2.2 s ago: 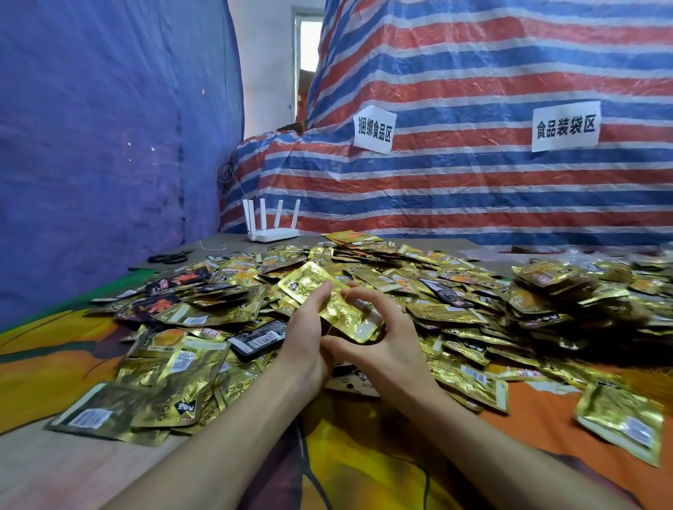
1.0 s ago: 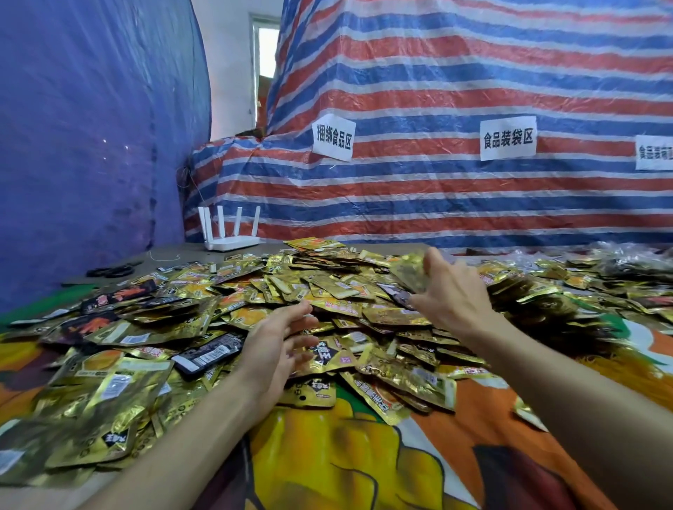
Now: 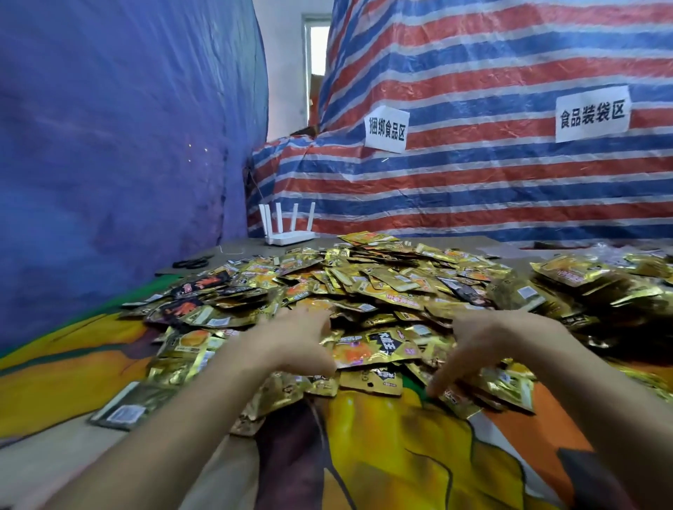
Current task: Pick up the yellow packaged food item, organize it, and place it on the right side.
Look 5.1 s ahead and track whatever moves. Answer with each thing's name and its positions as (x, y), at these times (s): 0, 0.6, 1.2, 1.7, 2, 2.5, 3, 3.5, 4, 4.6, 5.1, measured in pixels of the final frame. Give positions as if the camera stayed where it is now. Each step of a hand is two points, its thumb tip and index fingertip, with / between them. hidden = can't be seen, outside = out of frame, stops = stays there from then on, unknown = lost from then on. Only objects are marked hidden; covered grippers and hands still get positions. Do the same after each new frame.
bundle of gold snack packets: hidden hidden (394, 319) (395, 287) (401, 283) (382, 259) (358, 314) (364, 318) (351, 306) (395, 324) (382, 338)
left hand: (329, 367)/(323, 328) (255, 366)/(213, 356) (240, 350)/(241, 339) (291, 287)/(286, 257) (356, 293)/(322, 239) (349, 298)/(327, 229) (382, 320)/(341, 262) (361, 329)/(341, 255) (374, 313)/(355, 245) (420, 367)/(395, 286) (405, 353)/(401, 307)
right hand: (421, 395)/(455, 365) (410, 360)/(423, 356) (393, 307)/(400, 311) (401, 276)/(402, 286) (408, 270)/(398, 280) (387, 254)/(396, 243) (363, 309)/(338, 295) (368, 308)/(364, 312) (376, 311)/(398, 299) (406, 260)/(377, 307) (417, 285)/(431, 326)

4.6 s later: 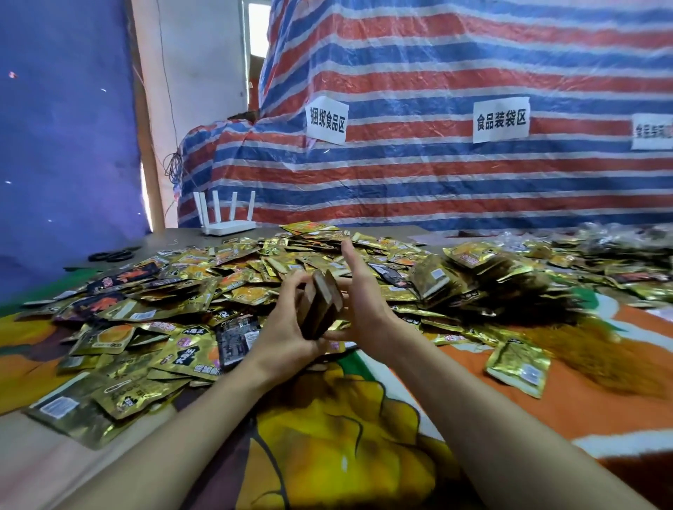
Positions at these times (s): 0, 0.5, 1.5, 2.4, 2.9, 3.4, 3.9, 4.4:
bundle of gold snack packets: (319, 305) (307, 318) (285, 315) (284, 319) (254, 296) (276, 304) (278, 300) (329, 279)
thin yellow rubber band: hidden hidden (391, 304) (348, 283) (308, 293) (274, 302) hidden hidden
left hand: (339, 341)/(319, 272) (325, 329)/(323, 290) (308, 320)/(318, 290) (298, 312)/(320, 290) (267, 274)/(265, 276) (271, 266)/(300, 282) (286, 270)/(306, 277) (301, 274)/(306, 279)
right hand: (327, 248)/(303, 291) (337, 269)/(350, 305) (385, 297)/(390, 302) (351, 278)/(335, 267) (294, 309)/(301, 273) (261, 331)/(273, 285) (266, 335)/(289, 275) (329, 305)/(344, 269)

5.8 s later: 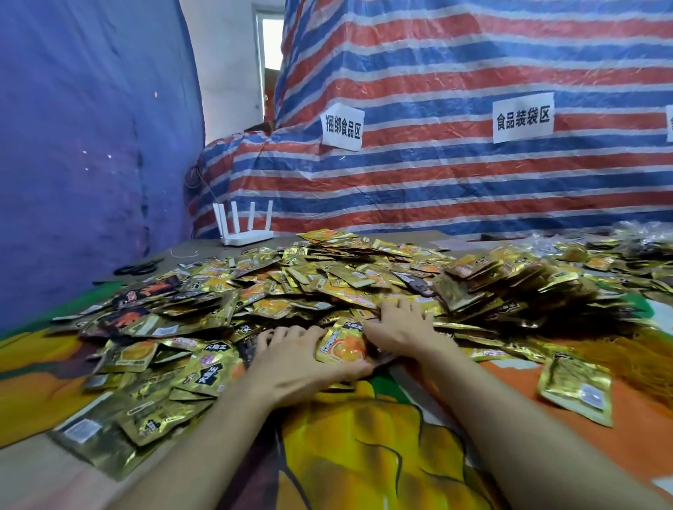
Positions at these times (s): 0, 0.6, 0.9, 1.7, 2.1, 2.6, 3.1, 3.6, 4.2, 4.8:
bundle of gold snack packets: (343, 345) (351, 330) (322, 290) (329, 308) (326, 317) (310, 313) (320, 308) (322, 298) (336, 319) (328, 332)
left hand: (367, 365)/(326, 329) (339, 339)/(335, 326) (314, 298)/(314, 300) (283, 270)/(294, 285) (300, 272)/(301, 278) (269, 276)/(288, 288) (280, 271)/(307, 276) (315, 295)/(317, 281) (344, 325)/(332, 288) (348, 343)/(348, 319)
right hand: (365, 321)/(381, 304) (398, 330)/(389, 315) (398, 314)/(381, 301) (367, 272)/(365, 277) (347, 276)/(340, 283) (352, 303)/(354, 285) (318, 311)/(321, 284) (323, 299)/(326, 280) (346, 289)/(334, 279) (360, 266)/(338, 285)

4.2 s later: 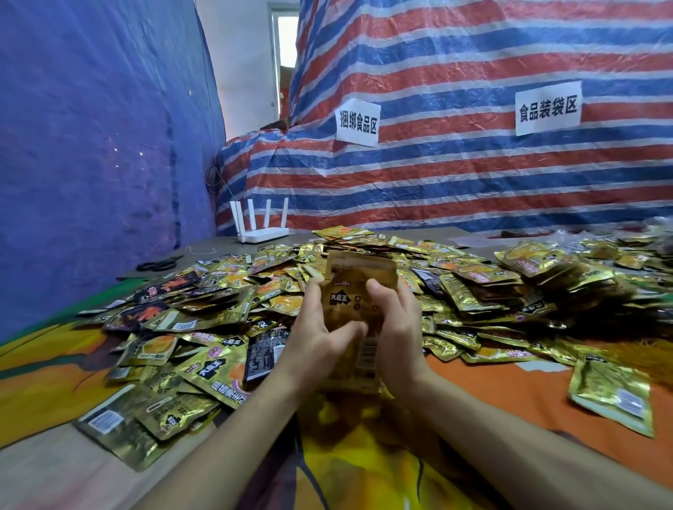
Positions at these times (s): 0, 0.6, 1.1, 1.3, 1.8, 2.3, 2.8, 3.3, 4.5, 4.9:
bundle of gold snack packets: (355, 318) (347, 331) (344, 334) (343, 334) (343, 336) (334, 328) (328, 328) (326, 329) (326, 298) (325, 298)
thin yellow rubber band: hidden hidden hidden hidden outside (448, 329) (364, 316) (419, 292) hidden hidden
left hand: (364, 324)/(351, 285) (368, 343)/(368, 318) (366, 340)/(367, 315) (365, 339)/(368, 314) (365, 340)/(368, 312) (352, 329)/(367, 302) (347, 330)/(357, 323) (339, 321)/(357, 307) (337, 285)/(353, 293) (338, 289)/(352, 293)
right hand: (366, 286)/(353, 276) (380, 262)/(357, 282) (614, 335)/(620, 339) (666, 338)/(663, 335) outside (447, 317)/(442, 324) (366, 309)/(365, 316) (413, 281)/(392, 259) (327, 339)/(353, 273) (330, 341)/(351, 272)

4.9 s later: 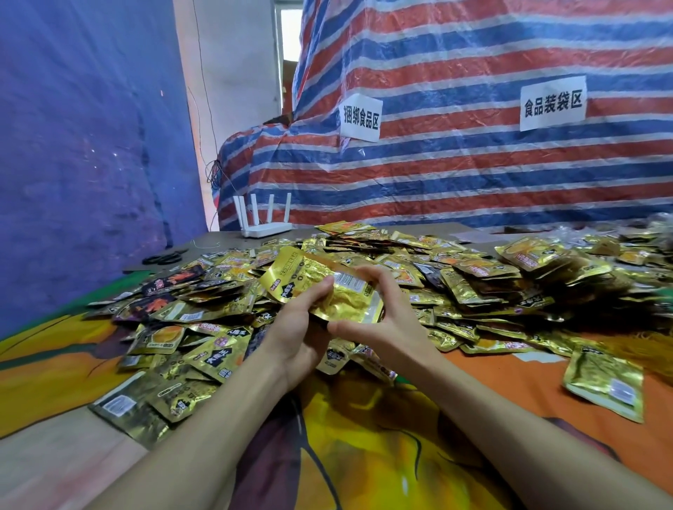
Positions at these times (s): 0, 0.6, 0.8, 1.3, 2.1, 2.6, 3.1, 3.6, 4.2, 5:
bundle of gold snack packets: (325, 288) (336, 308) (347, 300) (465, 239) (484, 254) stops
bundle of gold and black snack packets: hidden hidden hidden hidden hidden (370, 347) (372, 343) (374, 298) (339, 310) (341, 297)
left hand: (338, 281)/(351, 284) (353, 298)/(365, 302) (359, 293)/(367, 303) (356, 289)/(368, 294) (332, 297)/(341, 287) (276, 323)/(225, 342) (289, 330)/(239, 321) (269, 278)/(257, 265) (328, 293)/(311, 270) (362, 325)/(330, 289)
right hand: (329, 328)/(349, 265) (343, 314)/(346, 303) (354, 307)/(355, 297) (467, 242)/(481, 226) (371, 323)/(356, 299) (393, 362)/(357, 318) (386, 362)/(373, 327) (373, 290)/(366, 286) (341, 307)/(330, 289) (355, 299)/(338, 287)

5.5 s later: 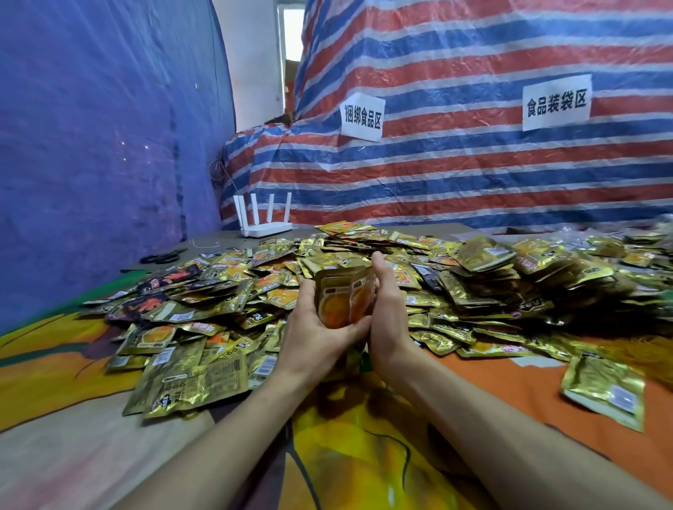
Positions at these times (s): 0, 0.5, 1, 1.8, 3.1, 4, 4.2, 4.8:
bundle of gold and black snack packets: (344, 305) (350, 308) (346, 317) (339, 325) (321, 323) (297, 294) (307, 293) (323, 297)
thin yellow rubber band: hidden hidden hidden (645, 339) (392, 294) hidden hidden hidden
left hand: (377, 322)/(341, 287) (357, 331)/(354, 296) (365, 330)/(365, 311) (368, 321)/(365, 313) (342, 307)/(356, 302) (307, 267)/(329, 281) (317, 272)/(337, 287) (347, 284)/(349, 301)
right hand: (370, 255)/(331, 279) (359, 270)/(341, 276) (478, 329)/(471, 325) (670, 313)/(669, 315) (388, 277)/(379, 273) (300, 335)/(314, 285) (304, 330)/(326, 286) (322, 337)/(337, 284)

